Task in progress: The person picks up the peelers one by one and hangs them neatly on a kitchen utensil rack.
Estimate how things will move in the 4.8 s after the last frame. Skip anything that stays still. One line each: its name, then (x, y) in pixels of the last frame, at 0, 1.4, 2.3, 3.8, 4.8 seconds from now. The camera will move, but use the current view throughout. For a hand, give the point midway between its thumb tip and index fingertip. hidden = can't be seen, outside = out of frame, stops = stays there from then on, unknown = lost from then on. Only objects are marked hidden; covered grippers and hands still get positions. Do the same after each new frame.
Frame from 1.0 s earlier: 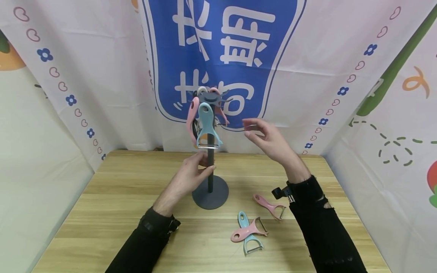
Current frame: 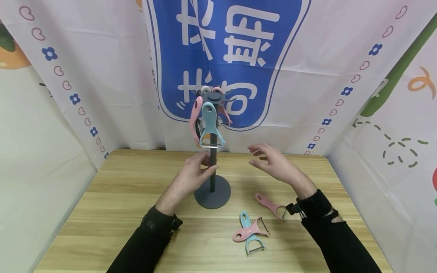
pink peeler: (271, 206) (271, 206) (269, 206) (259, 190) (255, 173)
right hand: (244, 155) (253, 191) (255, 199) (255, 192) (248, 174)

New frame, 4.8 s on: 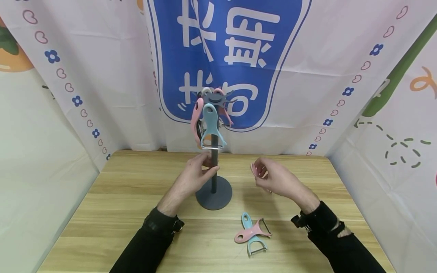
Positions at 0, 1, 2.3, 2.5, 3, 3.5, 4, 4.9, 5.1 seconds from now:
pink peeler: (256, 174) (254, 154) (249, 128) (248, 125) (244, 115) (238, 110) (234, 111) (228, 113) (228, 113)
right hand: (249, 175) (247, 152) (243, 124) (242, 120) (237, 110) (231, 103) (225, 105) (228, 114) (232, 118)

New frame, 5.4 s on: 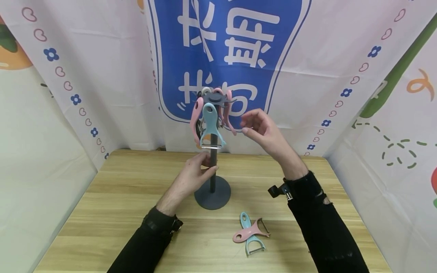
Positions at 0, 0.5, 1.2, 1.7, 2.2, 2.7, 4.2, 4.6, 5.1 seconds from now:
pink peeler: (251, 232) (251, 232) (251, 232) (251, 232) (251, 232) (251, 232) (251, 208) stops
light blue peeler: (250, 235) (250, 235) (250, 235) (250, 235) (250, 235) (250, 235) (248, 200) stops
right hand: (238, 125) (237, 140) (231, 167) (231, 184) (232, 199) (236, 211) (236, 188) (240, 192) (243, 204)

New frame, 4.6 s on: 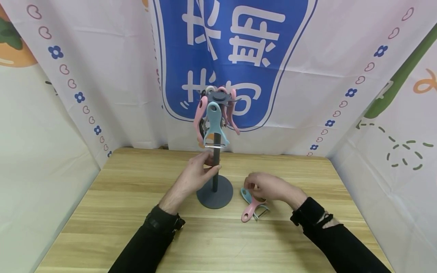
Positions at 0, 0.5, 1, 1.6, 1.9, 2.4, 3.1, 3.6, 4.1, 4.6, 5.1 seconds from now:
pink peeler: (253, 207) (252, 208) (251, 208) (249, 202) (249, 197) (249, 188) (251, 174) (253, 163) (255, 152) (255, 141) (256, 130)
right hand: (243, 192) (245, 204) (247, 206) (245, 201) (245, 197) (245, 189) (248, 176) (250, 165) (251, 153) (251, 142) (252, 131)

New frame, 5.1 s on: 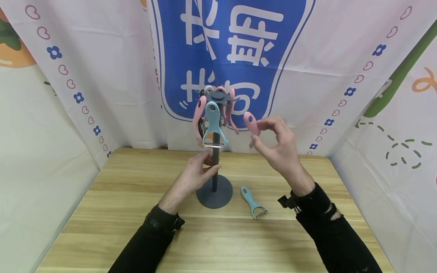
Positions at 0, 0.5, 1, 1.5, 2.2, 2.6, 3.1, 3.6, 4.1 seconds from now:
pink peeler: (255, 130) (253, 121) (247, 117) (243, 116) (239, 118) stops
right hand: (250, 131) (248, 123) (243, 119) (238, 119) (234, 122) (240, 130) (241, 145) (239, 156) (236, 168)

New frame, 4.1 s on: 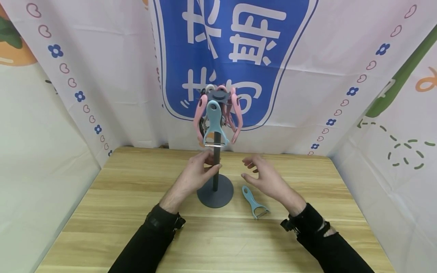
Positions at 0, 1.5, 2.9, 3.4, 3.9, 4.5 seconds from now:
light blue peeler: (254, 203) (252, 202) (249, 185) (249, 175) (252, 165) (256, 155)
right hand: (237, 168) (242, 197) (239, 181) (241, 171) (244, 162) (250, 150)

